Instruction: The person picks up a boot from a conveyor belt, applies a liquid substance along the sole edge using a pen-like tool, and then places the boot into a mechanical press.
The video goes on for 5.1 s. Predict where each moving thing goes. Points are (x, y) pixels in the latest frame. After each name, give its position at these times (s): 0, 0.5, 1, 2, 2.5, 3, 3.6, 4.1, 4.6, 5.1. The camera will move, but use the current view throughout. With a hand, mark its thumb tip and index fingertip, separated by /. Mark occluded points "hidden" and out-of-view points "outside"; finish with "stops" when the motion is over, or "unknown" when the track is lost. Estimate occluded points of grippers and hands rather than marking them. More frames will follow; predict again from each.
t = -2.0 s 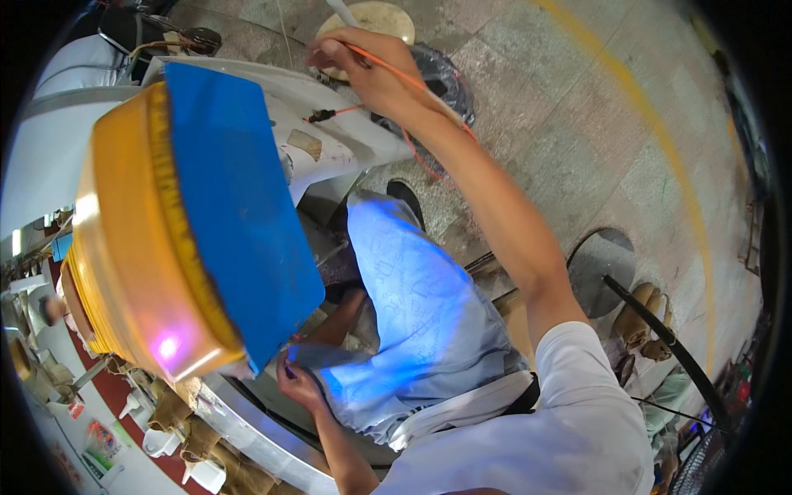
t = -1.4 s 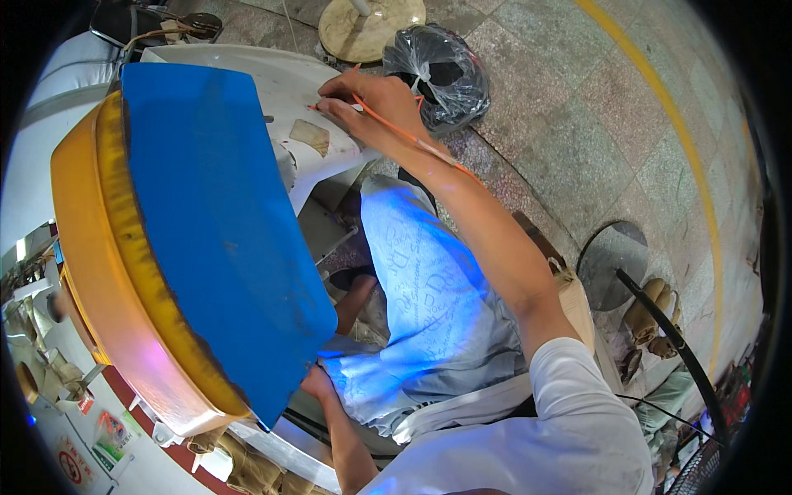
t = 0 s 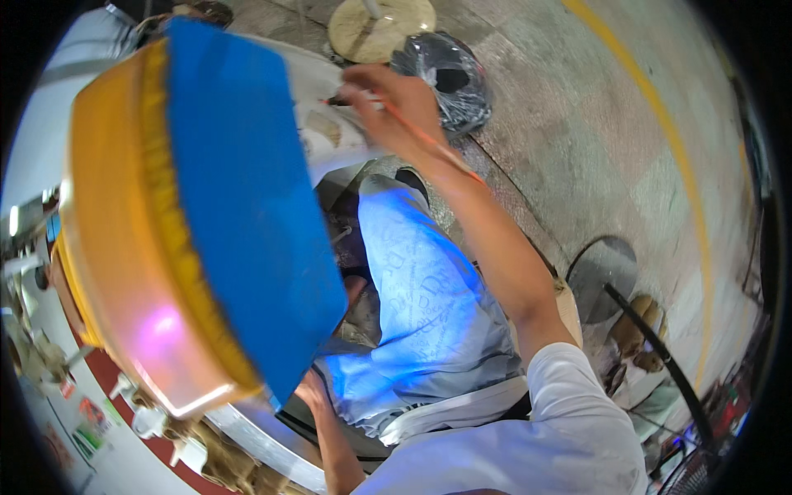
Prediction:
pen tool with orange hose: (386, 106) (502, 224) (361, 369) (294, 421) (273, 444) (279, 430) (352, 371) (411, 332) (363, 444) (287, 435)
purple pen refill: hidden (196, 389) (196, 389) (208, 392) (254, 470) (263, 468) (318, 422) (354, 377) (314, 440) (255, 453)
tan zippered boot: hidden (151, 357) (151, 357) (151, 357) (151, 357) (151, 357) (151, 357) (151, 357) (151, 357) (197, 406)
left hand: (297, 355)/(294, 349) (210, 408)/(202, 399) (219, 383)/(208, 371) (206, 379)/(198, 367) (274, 445)/(259, 445) (281, 440)/(267, 443) (316, 413)/(331, 409) (336, 378)/(363, 371) (215, 335)/(205, 320) (217, 425)/(223, 444)
right hand: (354, 92)/(352, 79) (480, 217)/(472, 191) (336, 368)/(321, 348) (280, 418)/(267, 407) (275, 447)/(265, 436) (278, 432)/(271, 423) (345, 374)/(341, 365) (391, 334)/(398, 322) (352, 472)/(351, 414) (276, 456)/(271, 408)

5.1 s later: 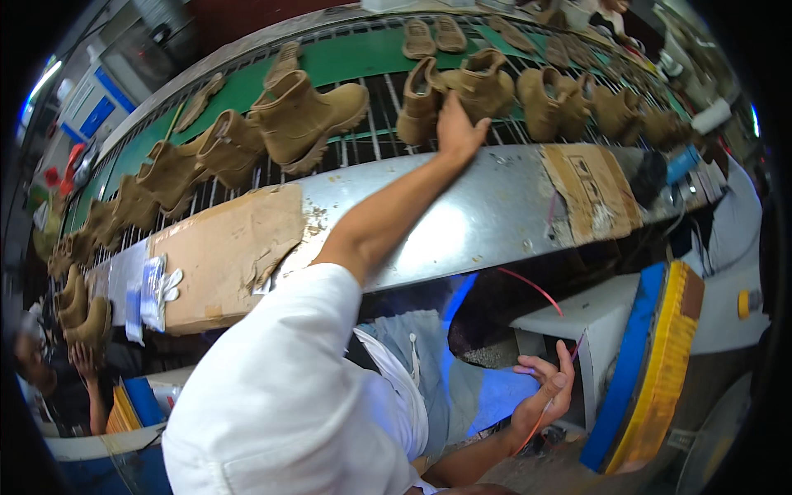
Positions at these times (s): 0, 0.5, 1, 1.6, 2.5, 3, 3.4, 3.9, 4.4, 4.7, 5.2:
pen tool with orange hose: (561, 377) (551, 314) (493, 301) (486, 482) (436, 490) (421, 490) (409, 484) (416, 469) (648, 454) (655, 435) (654, 433)
purple pen refill: (577, 346) (563, 270) (535, 273) hidden hidden hidden hidden hidden hidden hidden hidden
tan zippered boot: (483, 84) (468, 86) (485, 213) (543, 393) (492, 432) (490, 430) (484, 427) (476, 406) (686, 346) (680, 333) (677, 330)
tan rubber sole: hidden hidden hidden (541, 343) (485, 400) (484, 397) (474, 403) (574, 385) (671, 348) (663, 346) (660, 345)
left hand: (485, 121)/(454, 92) (494, 112)/(480, 104) (454, 229)/(454, 219) (555, 330)/(566, 357) (520, 391)/(520, 398) (529, 406)/(540, 382) (543, 400)/(556, 376) (536, 348)/(538, 343) (719, 258)/(711, 267) (709, 259)/(699, 269) (704, 255)/(694, 259)
right hand: (569, 375)/(556, 342) (567, 297)/(548, 274) (470, 258)/(506, 252) (496, 440)/(518, 443) (458, 454)/(476, 460) (441, 453)/(458, 457) (423, 446)/(443, 452) (428, 431)/(453, 439) (646, 418)/(664, 419) (655, 396)/(675, 398) (658, 400)/(670, 397)

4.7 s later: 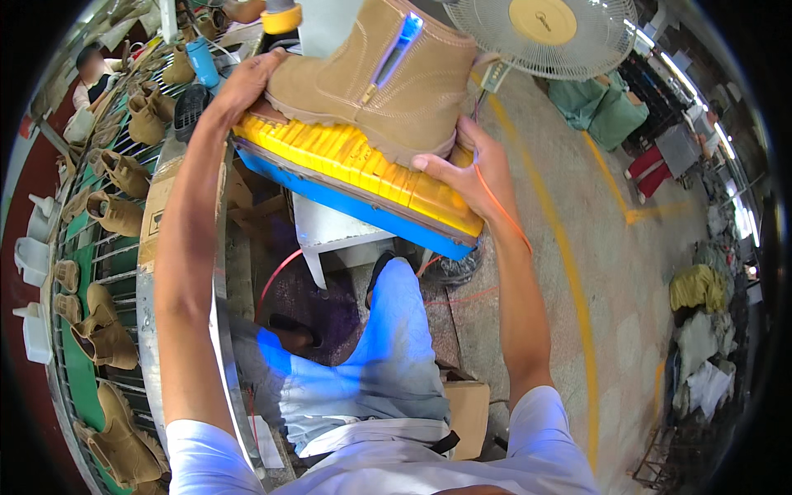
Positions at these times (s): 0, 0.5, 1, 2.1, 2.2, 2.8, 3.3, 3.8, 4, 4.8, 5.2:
yellow and blue swivel platform: (356, 179) (356, 179) (353, 238) (414, 225) (412, 224) (369, 247) (342, 207) (353, 176) (357, 175) (347, 172) (383, 193)
pen tool with orange hose: (476, 148) (472, 150) (553, 195) (522, 307) (531, 304) (474, 306) (372, 229) (396, 172) (403, 173) (464, 181) (468, 194)
purple pen refill: hidden hidden hidden (466, 255) (469, 252) (407, 259) (316, 188) (354, 129) (364, 128) (425, 141) (413, 156)
tan zippered boot: (377, 80) (370, 87) (314, 170) (420, 177) (418, 175) (356, 187) (309, 147) (341, 107) (346, 109) (388, 113) (392, 137)
tan rubber sole: (359, 131) (355, 137) hidden (423, 212) (420, 211) (351, 234) (304, 176) (337, 132) (342, 128) (385, 133) (392, 162)
left hand: (279, 47)/(295, 60) (269, 58)/(279, 68) (281, 224)/(259, 204) (481, 301)/(488, 271) (478, 302)/(485, 274) (376, 316)/(391, 302) (244, 257)/(245, 241) (290, 193)/(214, 165) (289, 191)/(216, 163) (279, 157)/(234, 134) (415, 257)/(423, 232)
right hand: (413, 158)/(435, 112) (420, 150)/(432, 119) (549, 220)/(541, 176) (504, 302)/(494, 252) (518, 291)/(496, 251) (465, 300)/(432, 271) (353, 218)/(339, 201) (383, 161)/(369, 141) (392, 161)/(378, 142) (450, 169)/(439, 152) (453, 168)/(428, 157)

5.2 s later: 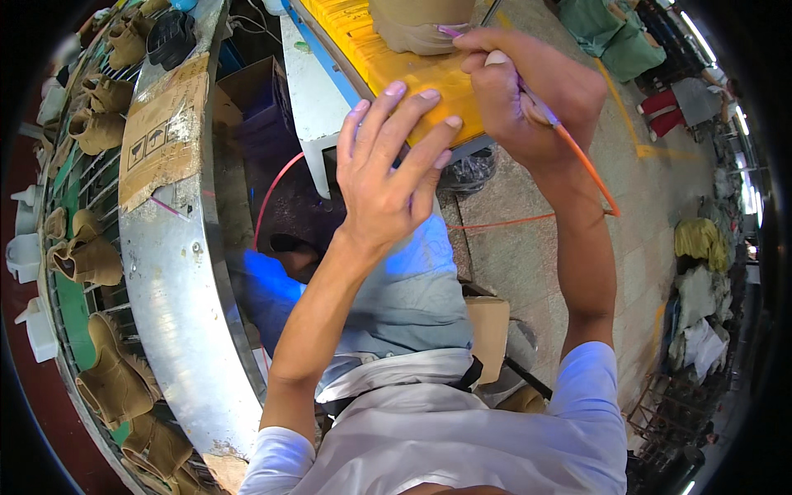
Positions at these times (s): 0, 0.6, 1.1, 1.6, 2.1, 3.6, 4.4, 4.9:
yellow and blue swivel platform: (402, 80) (353, 101) (383, 57) (398, 55) (393, 58) (344, 31) stops
pen tool with orange hose: (517, 87) (462, 101) (439, 51) (479, 59) (617, 112) (506, 26) outside (273, 93)
purple pen refill: (450, 32) (405, 33) outside (445, 8) (590, 54) hidden hidden hidden
tan zippered boot: (421, 15) (363, 16) outside outside outside (159, 401) (79, 164) (34, 257)
tan rubber sole: (418, 42) (352, 39) (388, 11) (400, 12) (390, 28) outside outside (111, 232)
left hand: (439, 153)/(453, 125) (270, 126)/(282, 97) (254, 43)/(256, 30) (242, 38)/(253, 24) (239, 9)/(256, 8) (115, 410)/(129, 382) (86, 162)/(70, 176) (82, 290)/(74, 257)
right hand: (500, 53)/(470, 36) (443, 71)/(416, 46) (429, 31)/(412, 12) (474, 46)/(461, 23) (602, 90)/(592, 66) (457, 0)/outside outside (228, 180)/(214, 75)

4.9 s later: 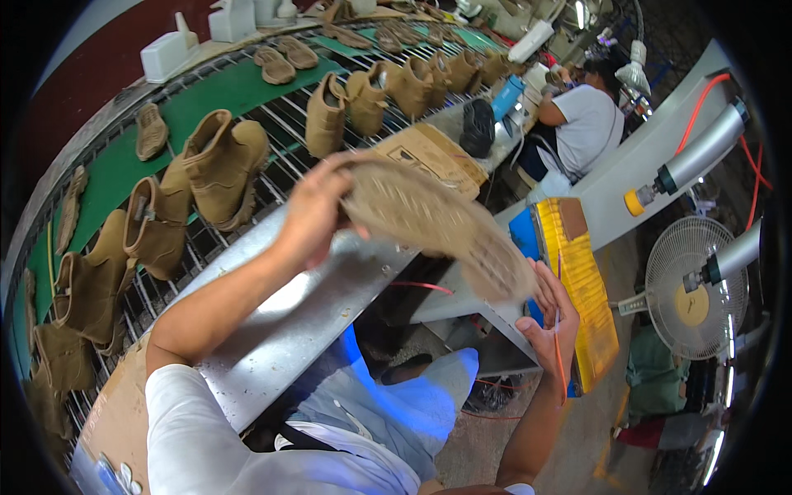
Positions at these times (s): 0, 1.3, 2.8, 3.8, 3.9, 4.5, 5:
pen tool with orange hose: (556, 316) hidden (446, 476) (444, 494) outside outside (507, 444)
tan zippered boot: (225, 165) hidden (452, 395) (450, 418) (449, 418) (435, 420) (426, 405)
tan rubber sole: (250, 200) hidden (409, 392) (412, 408) (409, 408) (399, 424) (479, 370)
left hand: (348, 174)/(366, 155) (404, 262)/(393, 230) (423, 373)/(447, 382) (453, 386)/(452, 364) (452, 388)/(451, 362) (453, 380)/(453, 350) (425, 327)/(425, 328)
right hand: (518, 316)/(537, 267) (275, 303)/(298, 266) (434, 443)/(461, 435) (430, 461)/(449, 453) (426, 463)/(444, 453) (401, 469)/(429, 458) (414, 452)/(455, 434)

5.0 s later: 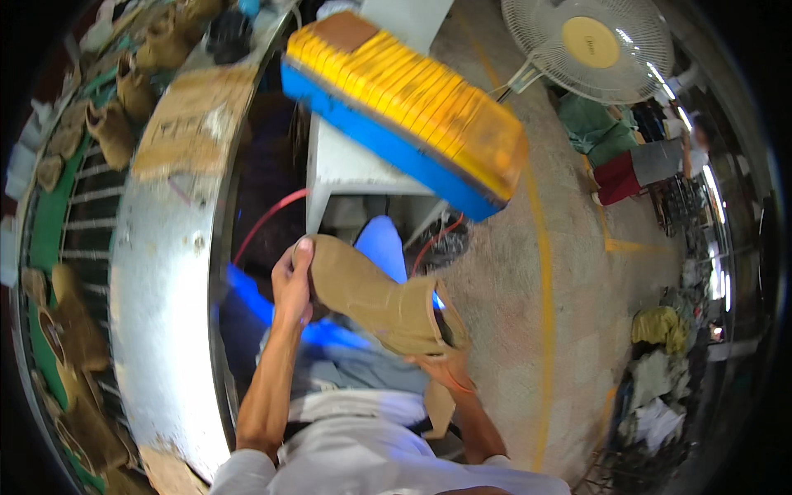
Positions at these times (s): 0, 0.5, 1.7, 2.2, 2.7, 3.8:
yellow and blue swivel platform: (402, 114) (402, 114) (405, 156) (428, 180) (434, 181) (376, 184)
pen tool with orange hose: (482, 300) (504, 141) (558, 215) (520, 284) (551, 282) (441, 266)
purple pen refill: hidden hidden hidden (499, 227) (522, 226) (404, 190)
tan zippered boot: (384, 303) (435, 48) (408, 72) (469, 144) (478, 146) (379, 124)
tan rubber sole: (382, 223) (401, 86) (393, 116) (452, 181) (463, 184) (361, 165)
left hand: (307, 241)/(316, 239) outside/(351, 7) (294, 64)/(289, 72) (482, 281)/(501, 251) (493, 281)/(507, 256) (339, 232)/(345, 224)
right hand: (405, 357)/(430, 315) (453, 133)/(483, 89) (556, 197)/(560, 165) (516, 279)/(505, 243) (539, 275)/(534, 234) (425, 247)/(419, 216)

